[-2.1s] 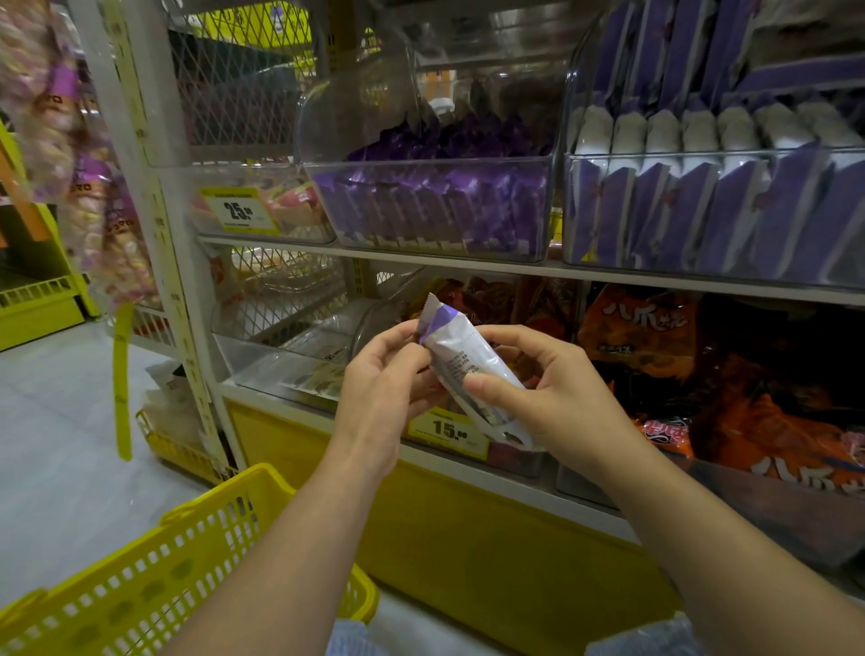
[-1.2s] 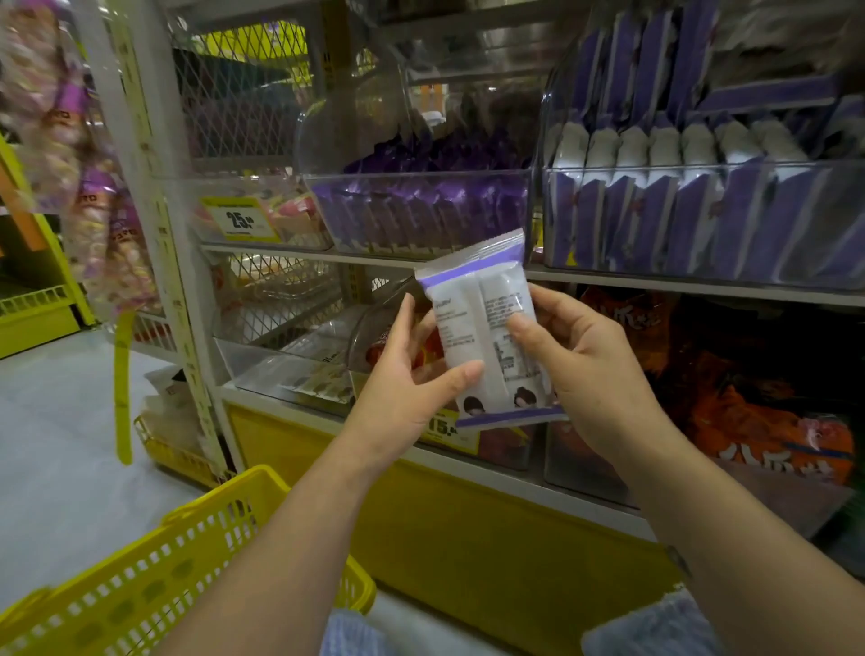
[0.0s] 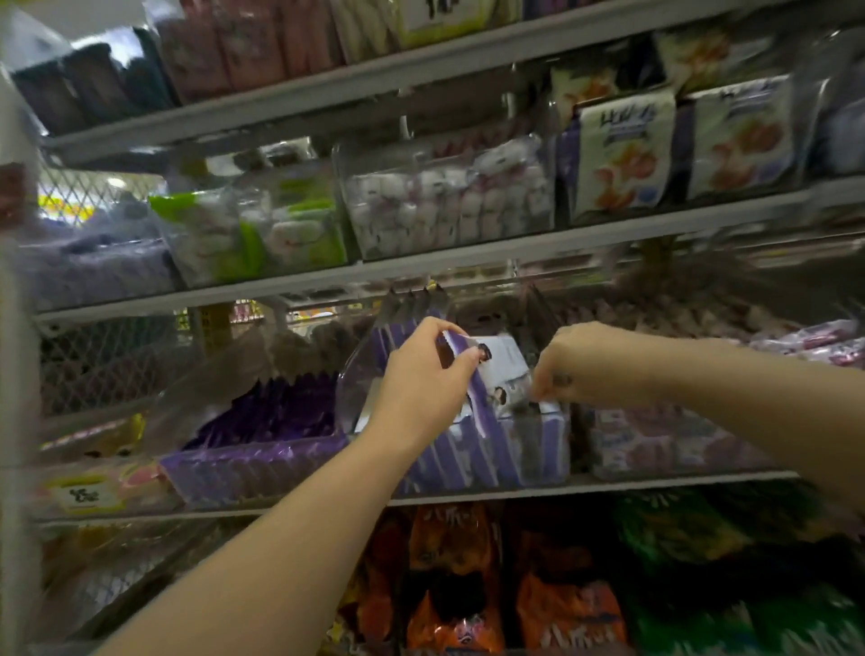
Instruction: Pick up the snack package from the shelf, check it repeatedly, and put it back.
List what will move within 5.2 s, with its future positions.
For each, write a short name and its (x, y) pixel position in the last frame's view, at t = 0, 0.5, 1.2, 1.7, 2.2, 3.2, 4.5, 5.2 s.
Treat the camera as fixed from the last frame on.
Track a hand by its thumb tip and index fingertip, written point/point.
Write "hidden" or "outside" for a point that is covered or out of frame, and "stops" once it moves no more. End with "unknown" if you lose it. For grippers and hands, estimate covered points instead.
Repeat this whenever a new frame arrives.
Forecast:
white and purple seaweed roll packet: (492, 392) (496, 380) (513, 389) (517, 406) (525, 429) (546, 407) stops
white and purple seaweed roll packet: hidden hidden (547, 384) (545, 355) (543, 342) (312, 543) (319, 652) (312, 639)
left hand: (478, 345)/(469, 342) (500, 337)/(492, 327) (522, 352)/(516, 341) (531, 390)/(524, 372) (527, 393)/(522, 417) (309, 529)/(289, 487) (277, 583)/(308, 592) (271, 605)/(304, 595)
right hand: (536, 394)/(531, 407) (546, 408)/(541, 425) (531, 347)/(520, 355) (531, 299)/(523, 310) (532, 272)/(524, 285) (336, 505)/(359, 464) (343, 557)/(314, 589) (323, 624)/outside

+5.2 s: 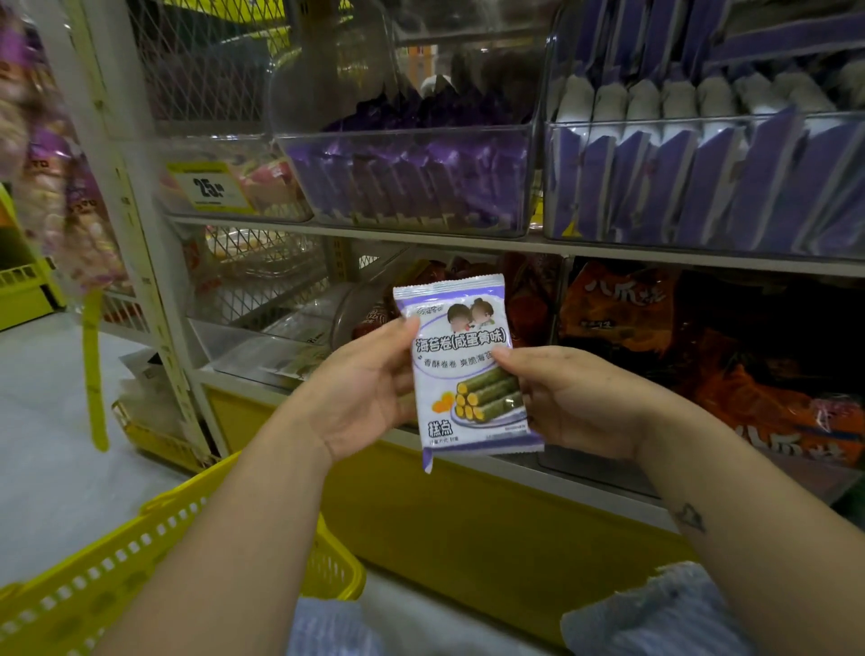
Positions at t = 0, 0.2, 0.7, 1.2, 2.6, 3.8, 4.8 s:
white and purple seaweed roll packet: (466, 368) (483, 346) (489, 337) (434, 340) (449, 353) (453, 358) (468, 352)
left hand: (426, 324)/(452, 328) (454, 397)/(462, 357) (428, 390)/(449, 361) (457, 344)/(428, 291) (413, 324)/(415, 294) (421, 345)/(381, 286) (473, 376)/(458, 323)
right hand: (489, 354)/(456, 384) (506, 328)/(467, 352) (512, 320)/(471, 343) (464, 327)/(421, 331) (457, 336)/(462, 277) (436, 357)/(436, 281) (495, 310)/(496, 270)

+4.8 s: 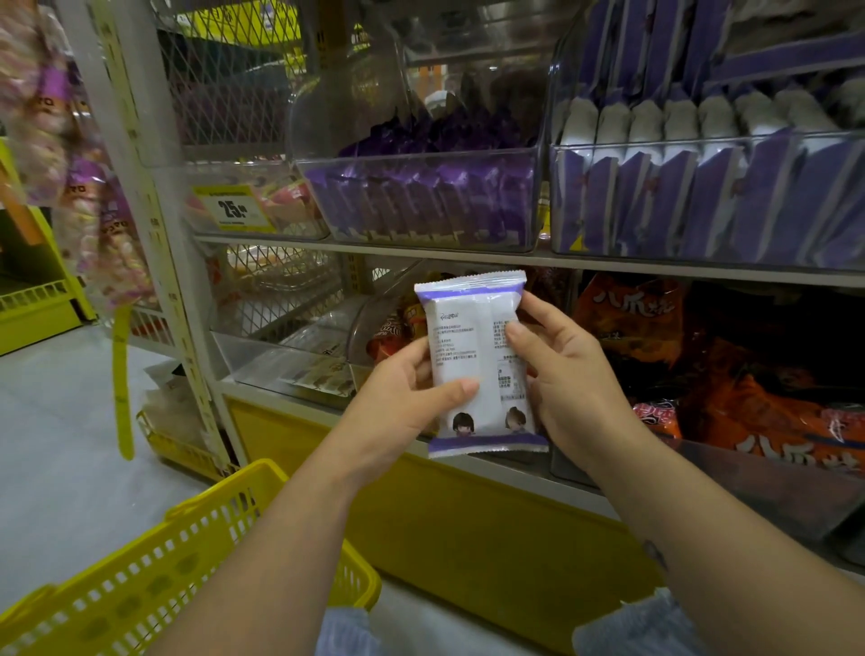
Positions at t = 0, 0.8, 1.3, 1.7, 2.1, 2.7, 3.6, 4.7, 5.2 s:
white and purple seaweed roll packet: (478, 364) (529, 365) (674, 225) outside outside outside outside (850, 205) (850, 205)
bunch of white and purple snack packets: (654, 47) (654, 47) (654, 47) (654, 47) (654, 47) (654, 47) (654, 47) (686, 24) (701, 13)
left hand: (484, 387)/(469, 335) (534, 387)/(496, 303) (725, 206)/(575, 132) outside/(840, 71) outside outside outside (641, 74)/outside (669, 18)/outside
right hand: (505, 323)/(505, 285) (548, 298)/(499, 323) (756, 261)/(814, 79) outside outside (859, 91)/outside outside (703, 49)/outside (706, 6)/outside

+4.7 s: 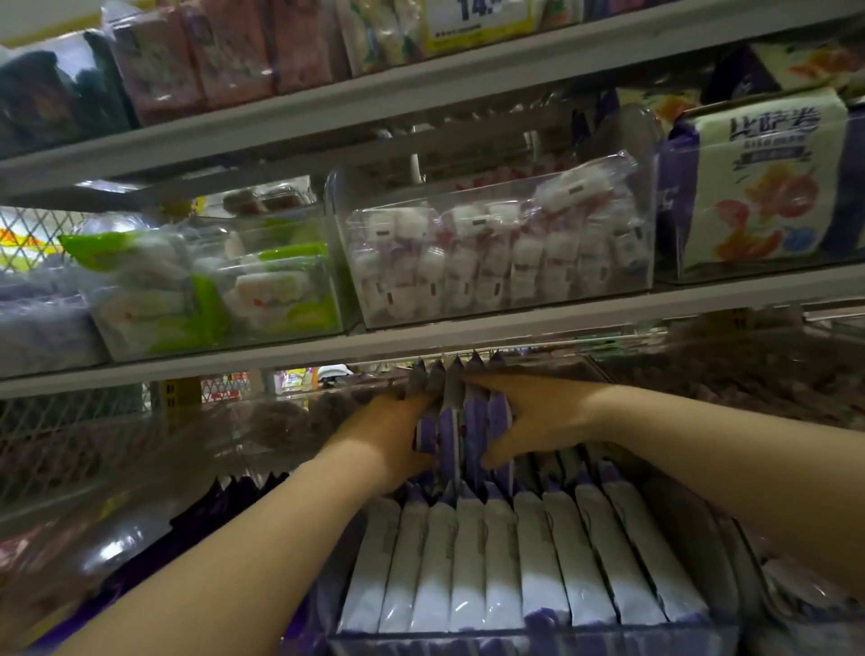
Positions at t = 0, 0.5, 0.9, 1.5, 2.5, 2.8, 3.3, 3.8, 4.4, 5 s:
white and purple seaweed roll packet: hidden hidden hidden hidden hidden hidden hidden (401, 439) (258, 645) outside
bunch of white and purple snack packets: (462, 419) (470, 412) (534, 413) (540, 410) (571, 402) stops
left hand: (437, 459)/(445, 392) (446, 418)/(460, 394) (507, 399)/(512, 381) (530, 446)/(503, 363) (381, 429)/(403, 405) (370, 435)/(384, 409) (366, 449)/(386, 452) (363, 449)/(379, 443) (258, 527)/(309, 552) outside
right hand: (473, 458)/(451, 379) (467, 420)/(452, 380) (531, 409)/(515, 345) (543, 444)/(522, 353) (421, 442)/(401, 444) (397, 490)/(397, 493) (401, 474)/(408, 483) (405, 395)/(400, 404) outside outside/(522, 623)

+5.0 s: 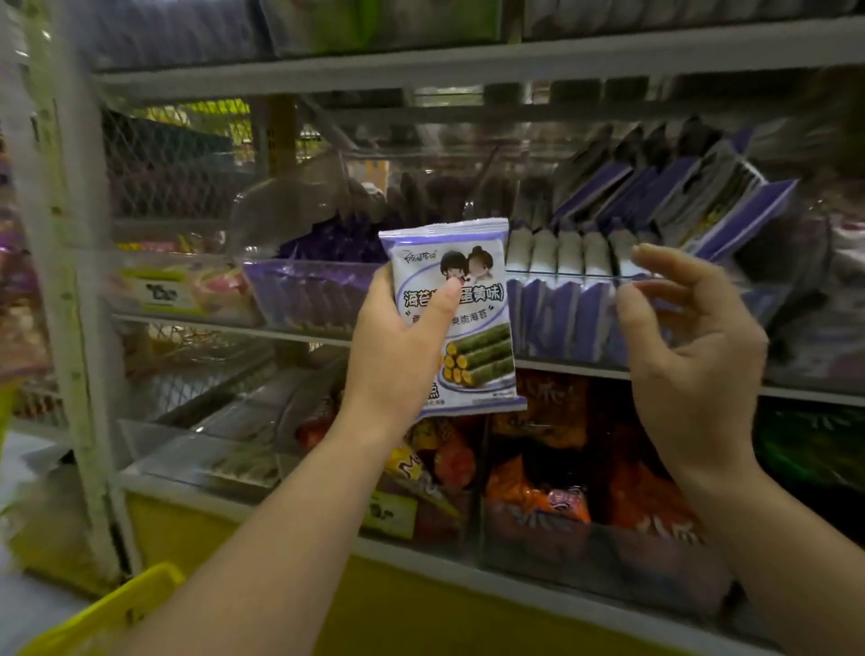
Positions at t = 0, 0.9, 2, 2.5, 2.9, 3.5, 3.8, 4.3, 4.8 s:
white and purple seaweed roll packet: (456, 319) (531, 282) (437, 448) (424, 489) (417, 500) (419, 487) (418, 457) (401, 455) (417, 471)
bunch of white and purple snack packets: (669, 196) (651, 179) (643, 184) stops
left hand: (452, 277)/(441, 260) (535, 237)/(524, 216) (418, 384)/(434, 381) (404, 437)/(424, 433) (369, 427)/(402, 435) (390, 493)/(414, 469) (382, 470)/(374, 415) (403, 465)/(416, 423) (388, 467)/(382, 408)
right hand: (626, 280)/(640, 245) (647, 224)/(649, 201) (459, 388)/(440, 389) (449, 435)/(438, 432) (456, 424)/(422, 436) (438, 485)/(412, 502) (428, 468)/(418, 468) (424, 465)/(414, 430) (432, 482)/(443, 435)

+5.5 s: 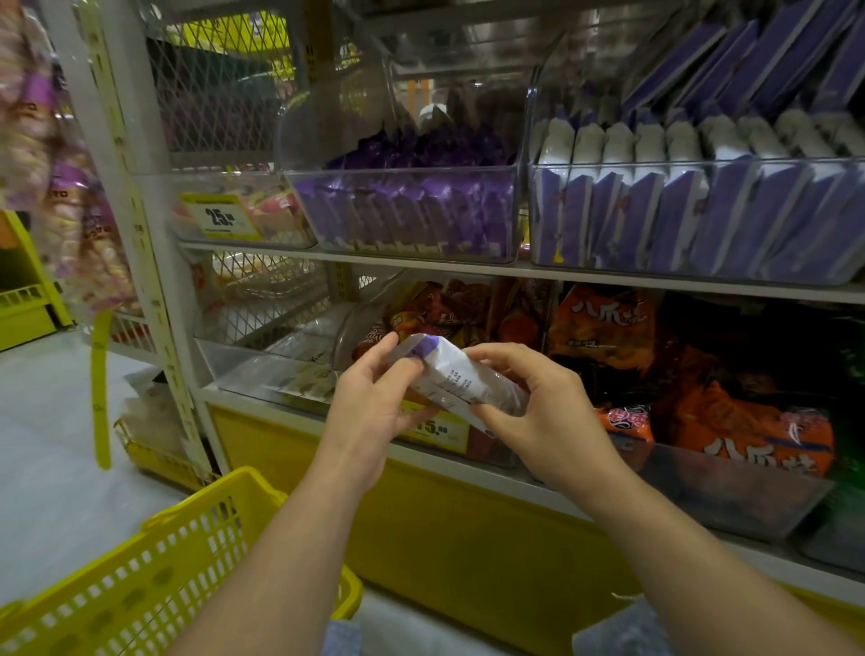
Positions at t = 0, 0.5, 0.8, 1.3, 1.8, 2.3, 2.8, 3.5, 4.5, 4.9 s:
white and purple seaweed roll packet: (459, 383) (462, 385) (463, 378) (479, 358) (536, 235) outside outside (561, 33) (562, 82) (567, 68)
left hand: (419, 362)/(410, 340) (436, 386)/(399, 319) (467, 393)/(393, 302) (497, 395)/(430, 292) (523, 323)/(495, 235) outside (560, 61)/(557, 18) (547, 68)/(557, 40) (548, 65)/(552, 37) (548, 65)/(551, 33)
right hand: (474, 402)/(457, 352) (466, 399)/(459, 344) (471, 382)/(469, 335) (489, 362)/(495, 321) (566, 250)/(578, 213) (551, 91)/outside outside (549, 68)/(555, 68) (591, 112)/(567, 124) (601, 20)/(595, 25)

